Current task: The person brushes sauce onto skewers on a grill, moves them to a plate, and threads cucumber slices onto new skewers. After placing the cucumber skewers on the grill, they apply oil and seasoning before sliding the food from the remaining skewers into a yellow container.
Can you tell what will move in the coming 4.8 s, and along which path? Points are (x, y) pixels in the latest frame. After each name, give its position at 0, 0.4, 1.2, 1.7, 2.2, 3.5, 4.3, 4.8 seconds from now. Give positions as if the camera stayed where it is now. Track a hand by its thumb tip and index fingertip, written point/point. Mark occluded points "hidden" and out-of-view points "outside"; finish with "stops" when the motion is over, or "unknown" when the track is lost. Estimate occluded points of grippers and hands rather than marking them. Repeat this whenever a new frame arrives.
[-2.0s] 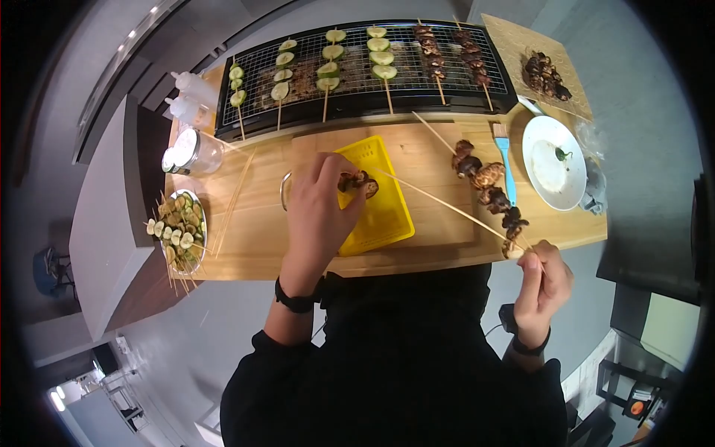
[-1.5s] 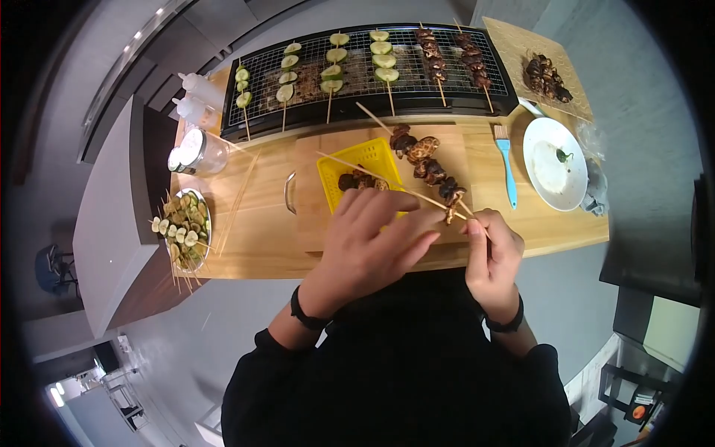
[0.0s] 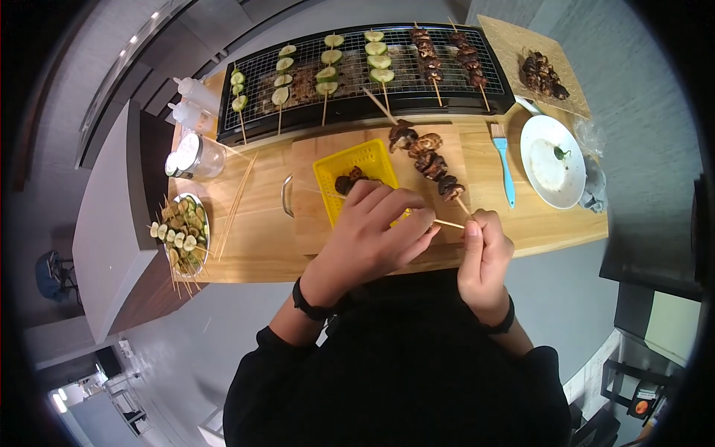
wooden mushroom skewer: (438, 221) (463, 210) (456, 191) (492, 180) (487, 158) stops
wooden mushroom skewer: (428, 159) (503, 157) (496, 153) (579, 174) (575, 179) (445, 205) (402, 217) (408, 219)
left hand: (427, 229)/(426, 217) (378, 197)/(372, 183) (492, 211)/(504, 228) (510, 187)/(515, 201) (519, 201)/(528, 204) (370, 206)/(372, 175) (398, 233)/(405, 199) (399, 230)/(408, 205)
right hand: (470, 223)/(465, 230) (545, 229)/(535, 239) (532, 227)/(519, 231) (588, 251)/(573, 250) (586, 251)/(571, 252) (520, 236)/(512, 255) (464, 238)/(463, 252) (473, 242)/(474, 260)

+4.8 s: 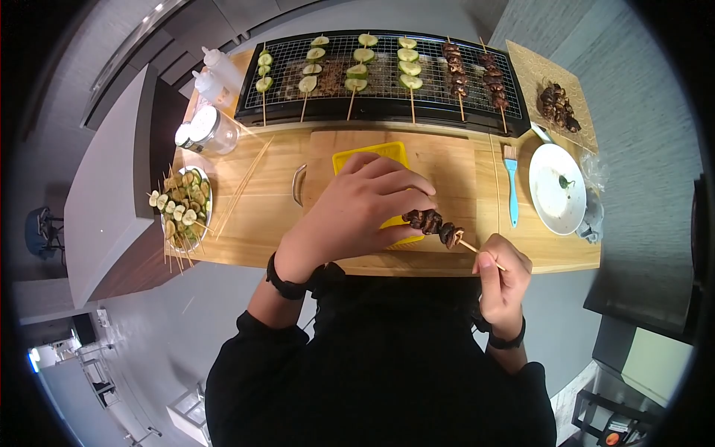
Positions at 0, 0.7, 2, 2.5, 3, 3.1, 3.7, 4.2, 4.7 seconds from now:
wooden mushroom skewer: (425, 221) (470, 231) (434, 227) (511, 233) (434, 227) (434, 232) (534, 203) (525, 195) (525, 212)
left hand: (414, 230)/(427, 207) (393, 202)/(399, 181) (430, 238)/(445, 222) (384, 196)/(391, 175) (435, 248)/(452, 226) (431, 246)/(445, 229) (383, 191)/(388, 171) (403, 195)/(411, 177) (409, 204)/(414, 187)
right hand: (483, 251)/(481, 268) (544, 272)/(534, 284) (477, 250)/(479, 263) (575, 282)/(562, 292) (468, 252)/(472, 261) (465, 253)/(470, 263) (569, 259)/(557, 272) (530, 240)/(529, 242) (585, 174)/(583, 181)

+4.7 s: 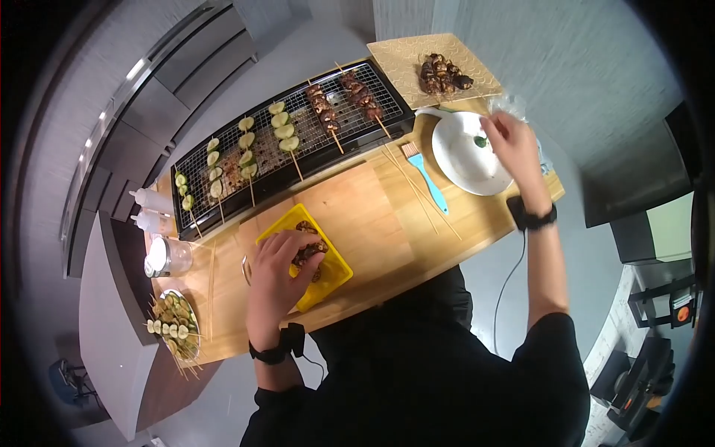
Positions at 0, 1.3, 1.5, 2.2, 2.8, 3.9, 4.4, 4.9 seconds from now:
wooden mushroom skewer: (432, 78) (429, 77) (427, 76) (456, 133) (383, 224) (380, 233) (377, 235) (344, 263)
wooden mushroom skewer: hidden hidden hidden (470, 130) (389, 196) (374, 199) stops
wooden mushroom skewer: hidden (451, 72) (454, 70) (481, 123) (414, 185) (401, 190) stops
left hand: (318, 256)/(313, 241) (306, 268)/(301, 254) (304, 269)/(299, 254) (315, 272)/(310, 256) (325, 278)/(318, 262) (316, 272)/(310, 256) (328, 266)/(321, 232) (325, 277)/(316, 250)
right hand: (483, 125)/(487, 131) (450, 92)/(466, 87) (454, 89)/(463, 91) (492, 169)/(496, 170) (431, 243)/(434, 241) (428, 246)/(429, 248) (438, 253)/(438, 254) (403, 263)/(403, 261)

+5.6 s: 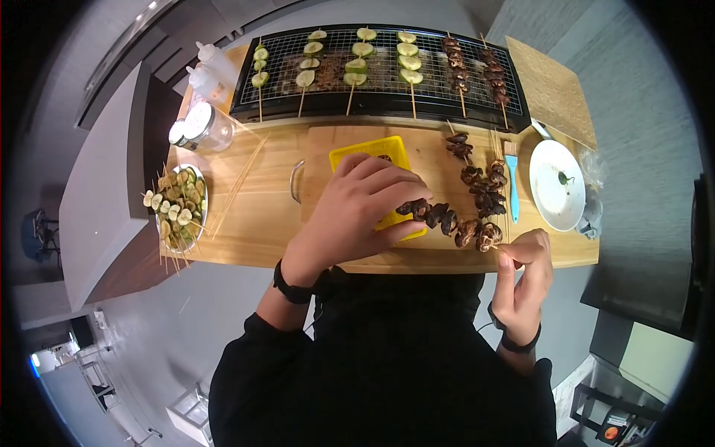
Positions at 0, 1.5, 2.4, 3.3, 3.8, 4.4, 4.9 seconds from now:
wooden mushroom skewer: (444, 219) (434, 214) (476, 217) (433, 216) (546, 200) (524, 206) hidden
left hand: (414, 226)/(426, 198) (412, 228)/(427, 187) (384, 193)/(389, 165) (428, 228)/(442, 204) (385, 184)/(394, 157) (402, 194)/(412, 166) (405, 204)/(413, 176)
right hand: (502, 251)/(505, 251) (488, 239)/(494, 241) (548, 254)/(549, 258) (482, 242)/(489, 241) (588, 252)/(586, 254) (533, 236)/(534, 234) (498, 231)/(505, 233)

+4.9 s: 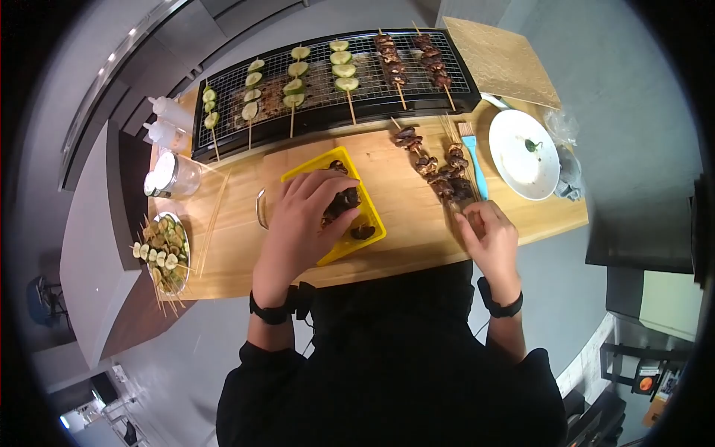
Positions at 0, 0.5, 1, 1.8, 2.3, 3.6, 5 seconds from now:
wooden mushroom skewer: (427, 165) (438, 172) (404, 200) (418, 209) (404, 213) (436, 201) (395, 212)
left hand: (353, 212)/(353, 183) (349, 214)/(348, 186) (346, 211)/(347, 176) (348, 209)/(350, 181) (360, 218)/(360, 187) (341, 206)/(337, 172) (374, 229)/(372, 201)
right hand: (464, 216)/(472, 217) (493, 208)/(486, 209) (487, 224)/(482, 228) (504, 227)/(499, 232) (488, 229)/(486, 234) (512, 222)/(508, 226) (462, 221)/(460, 228)

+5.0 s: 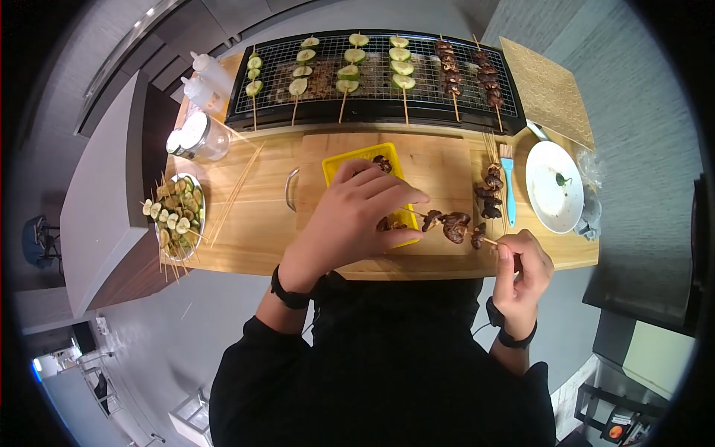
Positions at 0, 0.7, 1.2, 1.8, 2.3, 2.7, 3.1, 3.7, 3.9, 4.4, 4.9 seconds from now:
wooden mushroom skewer: (438, 220) (456, 227) (471, 217) (427, 222) (477, 210) (434, 220) (432, 231) (495, 200) (523, 195) (534, 203) (517, 209)
left hand: (415, 233)/(422, 205) (406, 226)/(404, 200) (393, 208)/(395, 158) (418, 236)/(430, 207) (376, 191)/(374, 150) (434, 243)/(455, 204) (435, 249)/(452, 224) (367, 196)/(374, 169) (370, 196)/(377, 166) (399, 201)/(407, 177) (403, 207)/(416, 184)
right hand: (500, 242)/(498, 248) (523, 246)/(520, 253) (529, 246)/(526, 248) (499, 243)/(498, 248) (543, 243)/(539, 245) (489, 240)/(490, 241) (479, 245)/(480, 244) (564, 243)/(561, 241) (570, 237)/(566, 237) (555, 245)/(551, 243) (528, 240)/(532, 235)

